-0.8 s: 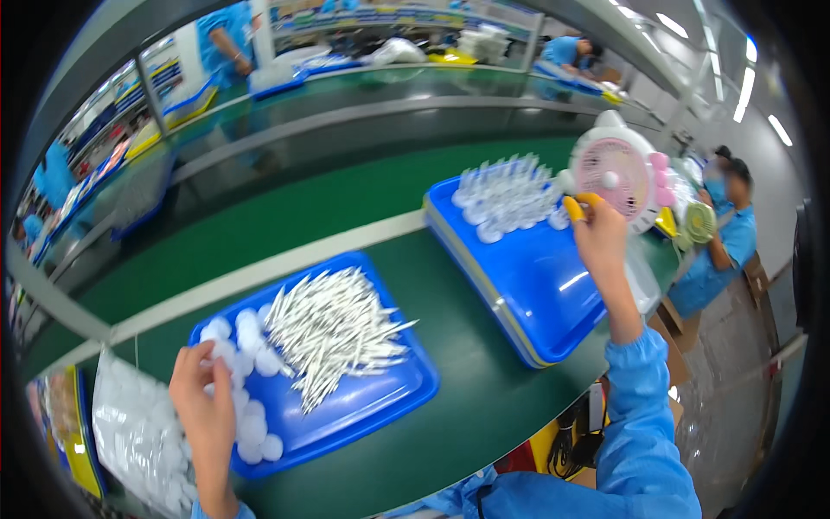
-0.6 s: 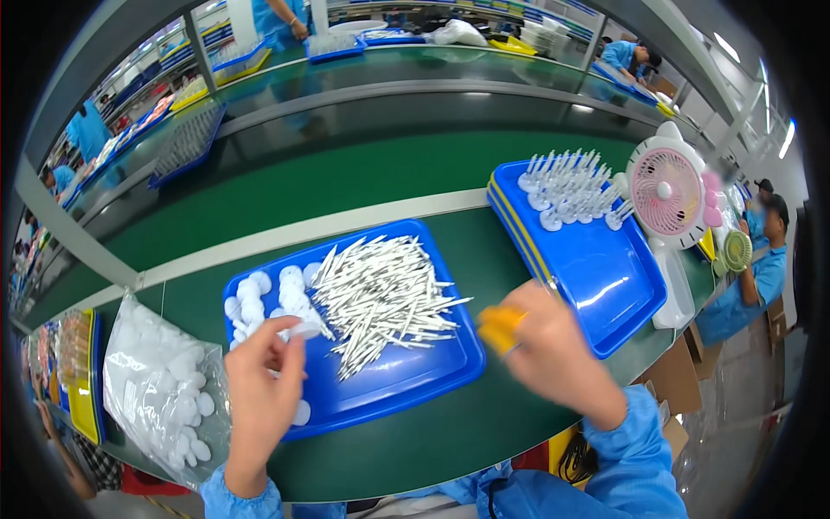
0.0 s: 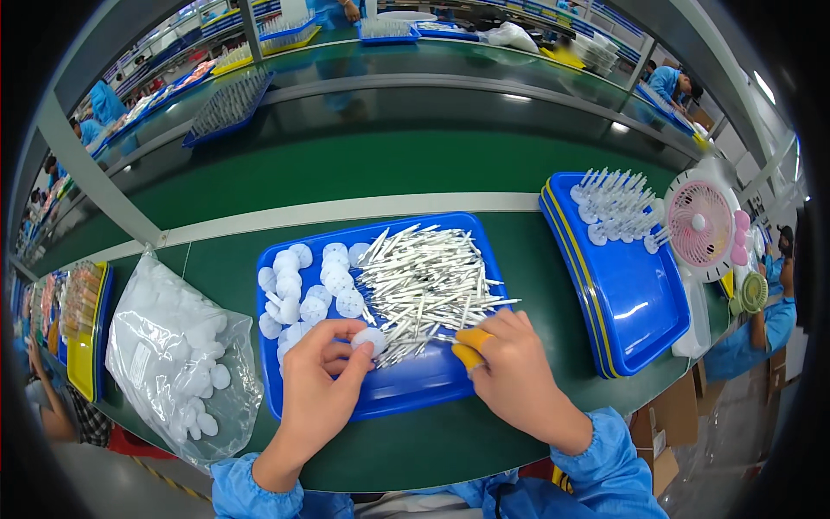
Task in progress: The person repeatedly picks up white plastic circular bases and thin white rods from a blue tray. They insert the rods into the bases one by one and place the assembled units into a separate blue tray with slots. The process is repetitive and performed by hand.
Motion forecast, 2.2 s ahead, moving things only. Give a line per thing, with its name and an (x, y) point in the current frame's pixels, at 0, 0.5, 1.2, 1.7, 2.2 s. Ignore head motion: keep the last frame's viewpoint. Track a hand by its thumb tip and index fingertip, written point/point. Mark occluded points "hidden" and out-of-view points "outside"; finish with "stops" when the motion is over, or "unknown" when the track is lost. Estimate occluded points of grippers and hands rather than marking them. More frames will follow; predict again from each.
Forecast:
white circular plastic base: (368, 343) (395, 356) (400, 359) (392, 361) (391, 358)
thin white rod: (446, 339) (420, 368) (414, 367) (400, 366) hidden
left hand: (367, 346)/(366, 332) (396, 364)/(394, 348) (398, 374)/(396, 360) (394, 370)/(387, 362) (392, 370)/(386, 358)
right hand: (466, 362)/(458, 341) (447, 396)/(431, 370) (437, 393)/(424, 370) (424, 388)/(411, 370) (401, 381)/(390, 365)

